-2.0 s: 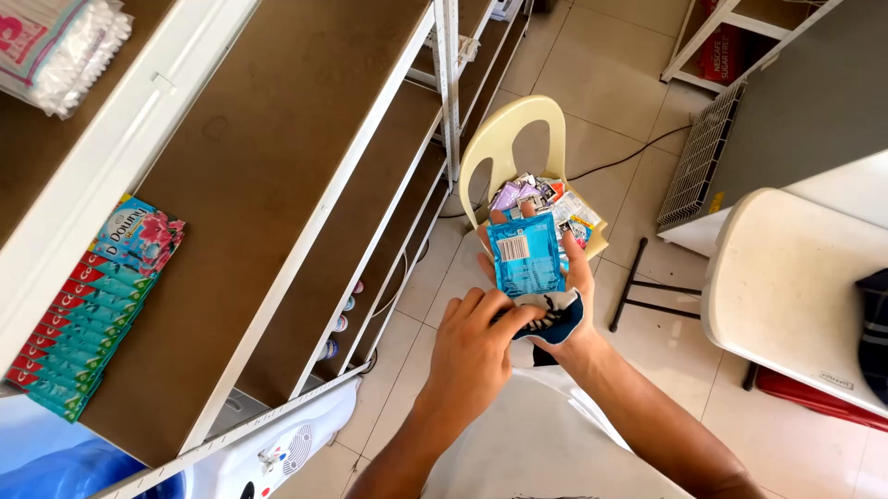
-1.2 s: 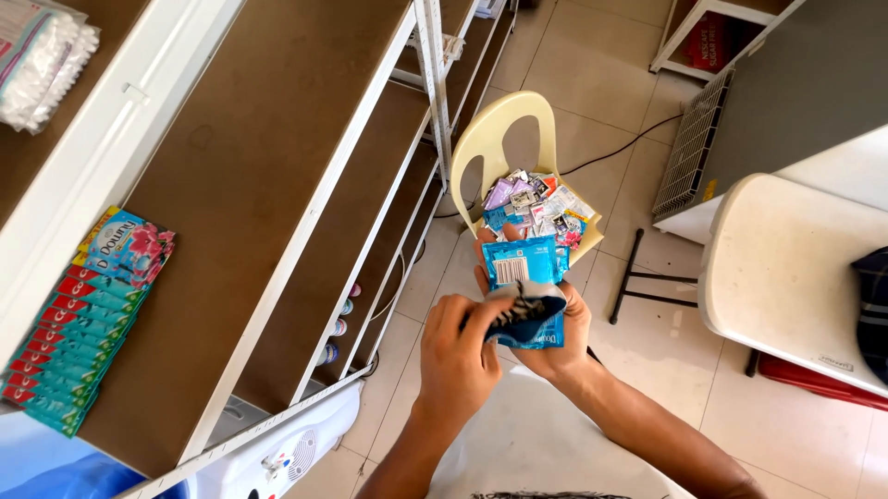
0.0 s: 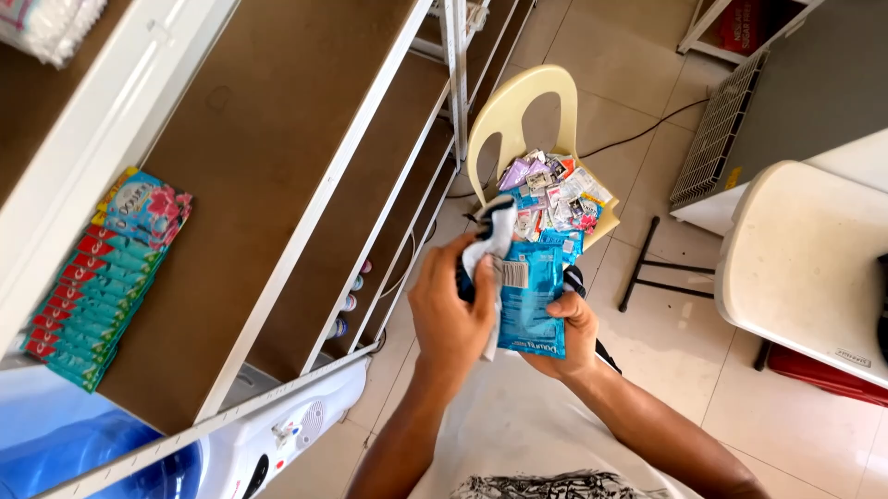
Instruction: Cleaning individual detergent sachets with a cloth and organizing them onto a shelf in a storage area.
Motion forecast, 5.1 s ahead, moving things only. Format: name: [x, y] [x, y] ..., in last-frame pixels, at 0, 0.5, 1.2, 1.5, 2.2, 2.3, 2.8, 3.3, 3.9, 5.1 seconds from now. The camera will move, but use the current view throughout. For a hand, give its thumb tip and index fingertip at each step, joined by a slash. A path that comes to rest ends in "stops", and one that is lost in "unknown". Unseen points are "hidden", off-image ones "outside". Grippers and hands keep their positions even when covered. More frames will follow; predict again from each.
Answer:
blue Downy sachet: [531, 298] [645, 344] [788, 491] [786, 478] [608, 366] [586, 352] [510, 321] [501, 268] [531, 185] [568, 204]
navy and gray cloth: [486, 261] [657, 301] outside [862, 461] [665, 311] [637, 312] [517, 243] [520, 236] [576, 214] [574, 166]
left hand: [489, 257]/[476, 234] [654, 315]/[656, 285] [865, 463]/outside [836, 474]/[873, 450] [621, 328]/[656, 297] [575, 335]/[627, 296] [478, 264]/[511, 233] [478, 271]/[505, 225] [546, 239]/[562, 209] [530, 192]/[563, 146]
right hand: [559, 306]/[521, 279] [663, 357]/[633, 314] outside/[788, 440] [807, 489]/[780, 408] [655, 335]/[589, 302] [619, 317]/[571, 293] [519, 267]/[523, 305] [502, 213]/[454, 199] [551, 152]/[499, 138] [582, 136]/[507, 140]

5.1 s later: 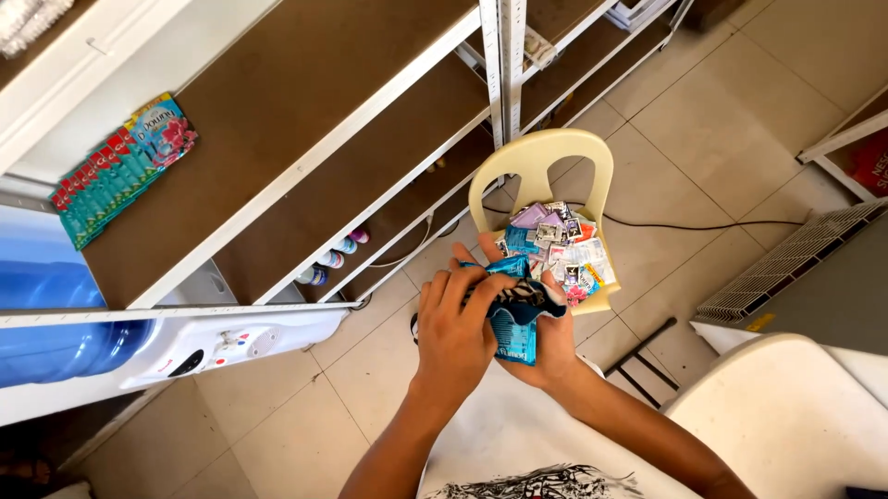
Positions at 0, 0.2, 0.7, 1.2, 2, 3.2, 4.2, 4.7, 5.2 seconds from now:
blue Downy sachet: [515, 326] [511, 330] [518, 337] [530, 333] [529, 311] [531, 331] [555, 280] [511, 268] [534, 292]
navy and gray cloth: [524, 298] [506, 287] [517, 285] [546, 282] [491, 279] [512, 266] [510, 322] [541, 312] [506, 309]
left hand: [477, 302]/[516, 277] [463, 295]/[507, 265] [467, 288]/[506, 265] [492, 294]/[536, 264] [491, 275]/[481, 261] [512, 268]/[503, 243] [511, 315]/[515, 290] [535, 329]/[530, 299] [508, 299]/[505, 283]
right hand: [554, 268]/[489, 237] [548, 282]/[487, 278] [529, 360]/[509, 324] [549, 320]/[525, 306] [556, 292]/[522, 275] [538, 297]/[495, 296] [577, 265]/[552, 248] [552, 278]/[538, 224] [567, 265]/[512, 259]

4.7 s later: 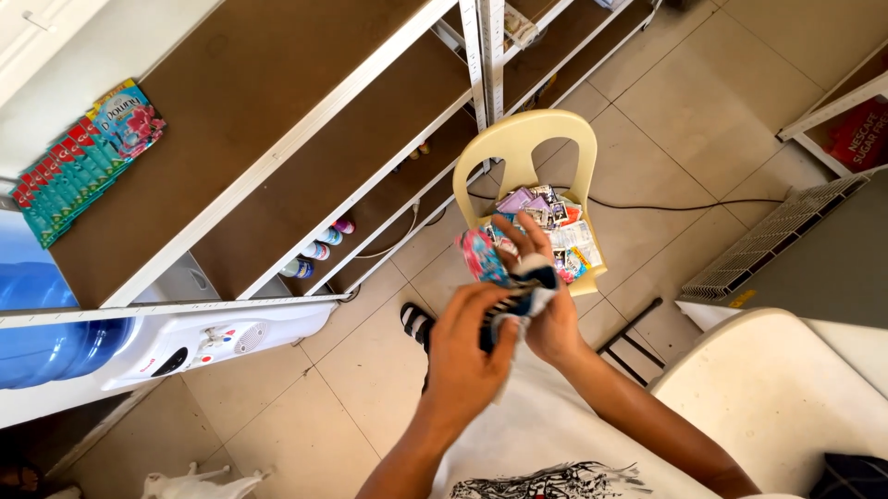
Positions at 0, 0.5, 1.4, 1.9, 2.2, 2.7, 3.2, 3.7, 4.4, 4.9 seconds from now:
blue Downy sachet: [488, 261] [514, 283] [511, 272] [536, 276] [551, 280] [527, 271] [450, 280] [400, 336] [429, 346] [455, 350]
navy and gray cloth: [518, 305] [482, 302] [547, 323] [562, 324] [581, 332] [532, 303] [466, 315] [423, 320] [405, 302] [428, 295]
left hand: [512, 322]/[506, 292] [484, 293]/[481, 276] [517, 315]/[536, 307] [534, 321]/[553, 314] [544, 327]/[578, 321] [488, 304]/[528, 294] [429, 309]/[463, 304] [385, 325]/[414, 313] [370, 312]/[397, 294] [404, 302]/[425, 285]
right hand: [529, 270]/[515, 214] [547, 256]/[493, 249] [578, 229]/[514, 252] [612, 251]/[539, 237] [630, 236]/[549, 233] [624, 244]/[519, 247] [500, 269]/[456, 231] [434, 292]/[389, 257] [448, 354]/[417, 324] [469, 374]/[452, 321]

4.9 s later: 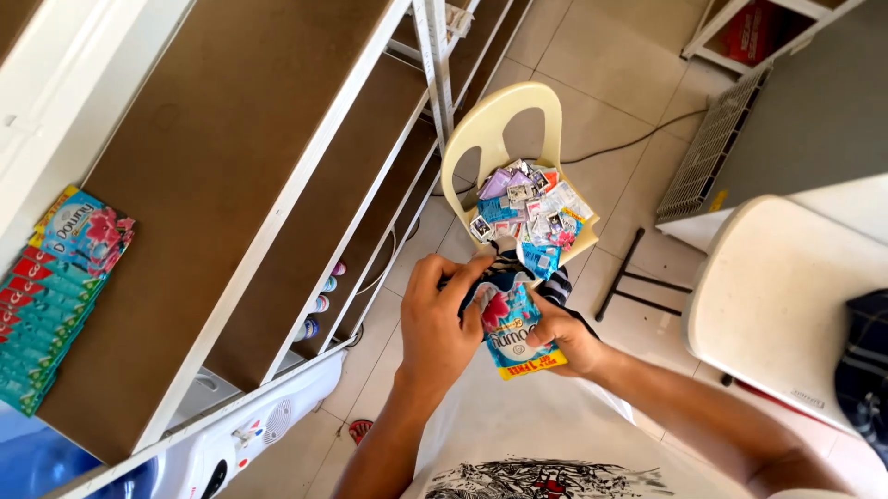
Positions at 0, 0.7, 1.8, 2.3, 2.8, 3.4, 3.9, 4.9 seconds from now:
blue Downy sachet: [516, 326] [582, 377] outside outside outside outside outside outside
navy and gray cloth: [494, 274] [603, 343] outside outside outside outside outside outside
left hand: [469, 290]/[491, 264] [610, 326]/[615, 289] outside outside outside outside outside outside
right hand: [539, 344]/[502, 299] [611, 347]/[554, 308] outside outside outside outside outside outside

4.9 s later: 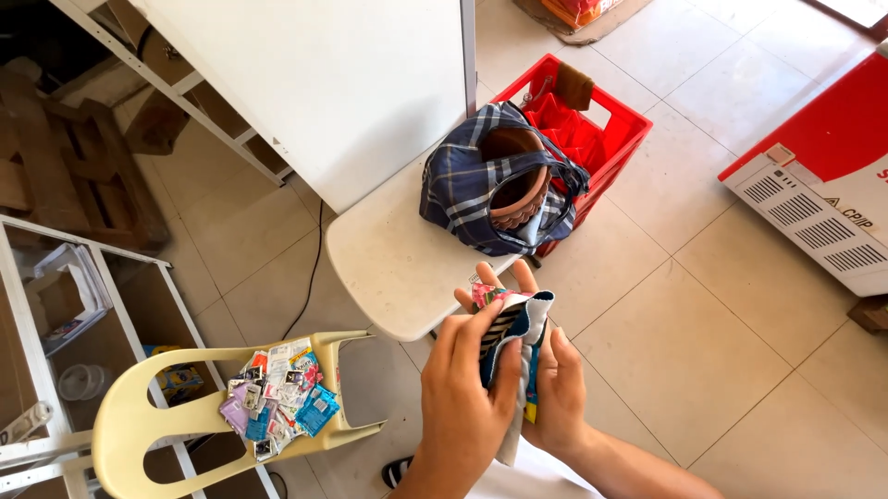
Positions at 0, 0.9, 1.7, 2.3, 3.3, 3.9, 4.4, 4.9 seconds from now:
blue Downy sachet: [531, 360] [480, 318] [517, 389] [499, 387] [505, 383] [510, 398] [519, 393] [535, 402]
navy and gray cloth: [513, 353] [508, 370] [500, 372] [490, 335] [486, 331] [504, 348] [499, 343] [540, 354]
left hand: [519, 345]/[503, 302] [509, 366]/[496, 319] [498, 359]/[488, 322] [473, 351]/[489, 310] [464, 352]/[488, 308] [486, 369]/[512, 330] [480, 362]/[501, 324] [515, 366]/[543, 329]
right hand: [550, 332]/[517, 260] [545, 346]/[500, 299] [523, 361]/[482, 304] [508, 370]/[489, 355] [518, 381]/[501, 353] [519, 391]/[503, 374] [532, 397]/[513, 362] [538, 395]/[527, 378]

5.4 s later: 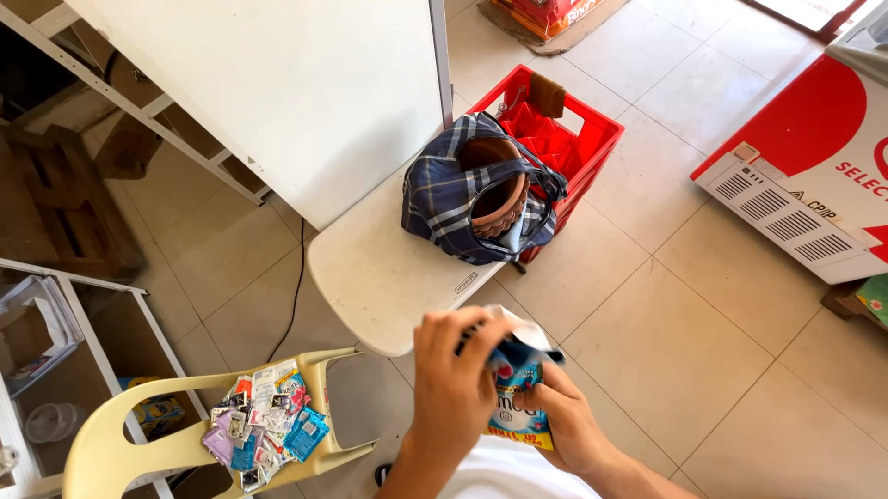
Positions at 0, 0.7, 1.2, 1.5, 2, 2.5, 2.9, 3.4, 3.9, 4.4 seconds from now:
blue Downy sachet: [518, 394] [513, 391] [512, 378] [514, 385] [511, 387] [505, 382] [507, 389] [507, 390] [505, 395] [517, 368]
navy and gray cloth: [513, 341] [514, 333] [493, 319] [515, 328] [514, 333] [488, 318] [507, 331] [499, 337] [501, 341] [475, 349]
left hand: [493, 356]/[515, 319] [503, 353]/[522, 313] [482, 340]/[484, 295] [494, 345]/[499, 297] [489, 353]/[506, 314] [463, 341]/[474, 300] [485, 346]/[498, 311] [470, 361]/[485, 322] [479, 361]/[491, 323] [477, 350]/[464, 336]
right hand: [521, 399]/[509, 376] [515, 398]/[504, 369] [518, 392]/[509, 322] [510, 389]/[500, 352] [513, 395]/[500, 359] [512, 400]/[494, 353] [513, 387]/[500, 363] [520, 397]/[500, 368] [509, 401]/[491, 372] [531, 379]/[503, 334]

